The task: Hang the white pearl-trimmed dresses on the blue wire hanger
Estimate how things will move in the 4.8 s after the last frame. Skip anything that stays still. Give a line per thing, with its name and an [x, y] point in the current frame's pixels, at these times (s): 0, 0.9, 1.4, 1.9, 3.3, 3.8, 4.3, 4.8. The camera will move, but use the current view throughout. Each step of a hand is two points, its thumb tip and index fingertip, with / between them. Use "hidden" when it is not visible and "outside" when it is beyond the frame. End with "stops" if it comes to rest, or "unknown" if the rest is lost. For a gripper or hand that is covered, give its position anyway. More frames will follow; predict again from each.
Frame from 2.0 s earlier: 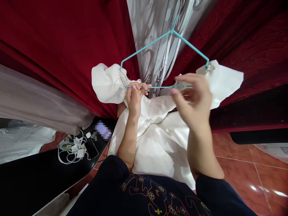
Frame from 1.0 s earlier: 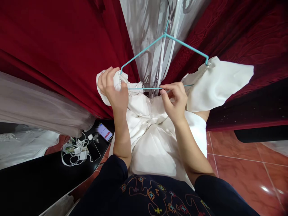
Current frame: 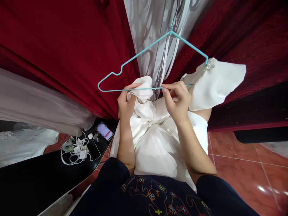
blue wire hanger: [166, 64] [165, 63] [163, 64] [166, 63] [173, 62] [174, 62] [174, 63] [169, 62]
left hand: [137, 92]/[138, 86] [136, 90]/[137, 92] [132, 90]/[133, 91] [136, 90]/[137, 91] [95, 78]/[92, 79] [133, 74]/[127, 68] [143, 87]/[147, 89] [135, 84]/[136, 91]
right hand: [164, 90]/[161, 88] [194, 75]/[211, 58] [234, 55]/[226, 53] [199, 95]/[195, 92] [173, 90]/[170, 88] [174, 91]/[170, 88] [173, 91]/[169, 88] [190, 94]/[189, 90]

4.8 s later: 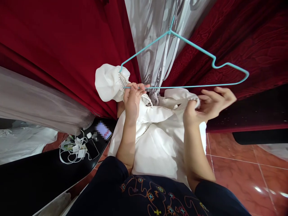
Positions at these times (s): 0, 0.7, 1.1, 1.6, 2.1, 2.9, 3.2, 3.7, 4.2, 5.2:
blue wire hanger: [168, 62] [163, 63] [163, 63] [163, 63] [160, 63] [163, 63] [162, 64] [166, 64] [166, 64] [162, 64]
left hand: [134, 84]/[135, 91] [129, 85]/[132, 91] [130, 85]/[133, 91] [129, 83]/[133, 91] [129, 83]/[133, 91] [129, 82]/[133, 90] [130, 82]/[134, 90] [141, 90]/[146, 93] [118, 76]/[120, 70] [136, 92]/[140, 86]
right hand: [189, 95]/[188, 91] [236, 72]/[245, 78] [217, 65]/[227, 70] [206, 65]/[213, 71] [190, 75]/[198, 75] [194, 82]/[203, 60] [161, 90]/[160, 85] [163, 92]/[161, 89] [164, 92]/[162, 90] [160, 90]/[158, 89]

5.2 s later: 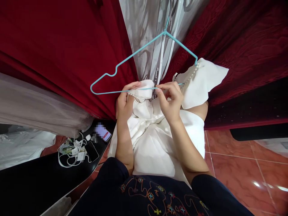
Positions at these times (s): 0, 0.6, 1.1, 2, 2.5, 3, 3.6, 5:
blue wire hanger: [159, 64] [159, 64] [154, 64] [161, 63] [171, 62] [168, 63] [168, 63] [160, 63]
left hand: [134, 92]/[138, 86] [134, 88]/[137, 88] [126, 88]/[129, 88] [131, 88]/[135, 88] [123, 94]/[120, 93] [87, 78]/[87, 82] [126, 74]/[122, 70] [128, 80]/[133, 92]
right hand: [157, 89]/[156, 88] [184, 84]/[206, 64] [211, 70]/[210, 63] [172, 93]/[169, 85] [176, 89]/[173, 87] [173, 90]/[171, 88] [173, 90]/[170, 88] [223, 59]/[259, 54]

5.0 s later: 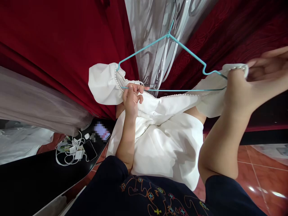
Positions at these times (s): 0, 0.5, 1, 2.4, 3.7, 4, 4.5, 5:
blue wire hanger: [163, 65] [163, 65] [161, 64] [170, 65] [162, 65] [160, 64] [161, 66] [165, 65]
left hand: [131, 80]/[135, 92] [131, 78]/[135, 91] [131, 79]/[135, 92] [117, 79]/[118, 72] [142, 93]/[147, 92] [140, 92]/[142, 90] [138, 92]/[141, 90] [143, 91]/[145, 90]
right hand: [225, 64]/[260, 61] [218, 72]/[251, 65] [191, 85]/[193, 81] [167, 91]/[163, 91] [184, 93]/[189, 84] [181, 86]/[199, 69] [229, 77]/[225, 75] [180, 100]/[179, 91]

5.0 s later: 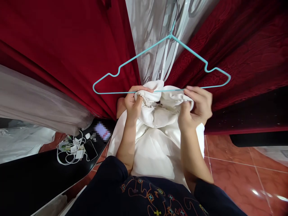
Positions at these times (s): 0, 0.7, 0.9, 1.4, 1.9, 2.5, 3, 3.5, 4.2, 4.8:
blue wire hanger: [165, 66] [176, 66] [176, 65] [174, 65] [174, 66] [167, 66] stops
left hand: [144, 91]/[146, 91] [114, 94]/[114, 92] [101, 85]/[98, 87] [131, 73]/[126, 71] [139, 85]/[143, 84] [134, 87]/[137, 92] [132, 86]/[135, 91] [133, 86]/[135, 91] [147, 94]/[148, 93] [128, 82]/[123, 75]
right hand: [181, 101]/[179, 92] [176, 93]/[174, 91] [176, 93]/[172, 92] [173, 95]/[171, 91] [172, 95]/[169, 91] [224, 83]/[243, 82] [235, 67]/[245, 70] [191, 82]/[192, 80] [163, 96]/[161, 90] [162, 96]/[161, 90]

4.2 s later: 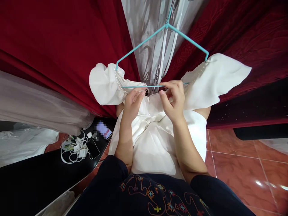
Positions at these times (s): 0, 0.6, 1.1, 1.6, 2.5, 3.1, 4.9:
blue wire hanger: [164, 59] [163, 58] [164, 58] [165, 58] [162, 59] [161, 58] [170, 56]
left hand: [145, 90]/[146, 89] [123, 78]/[118, 71] [110, 75]/[110, 68] [90, 82]/[91, 77] [118, 94]/[118, 97] [141, 92]/[138, 83] [141, 93]/[142, 88]

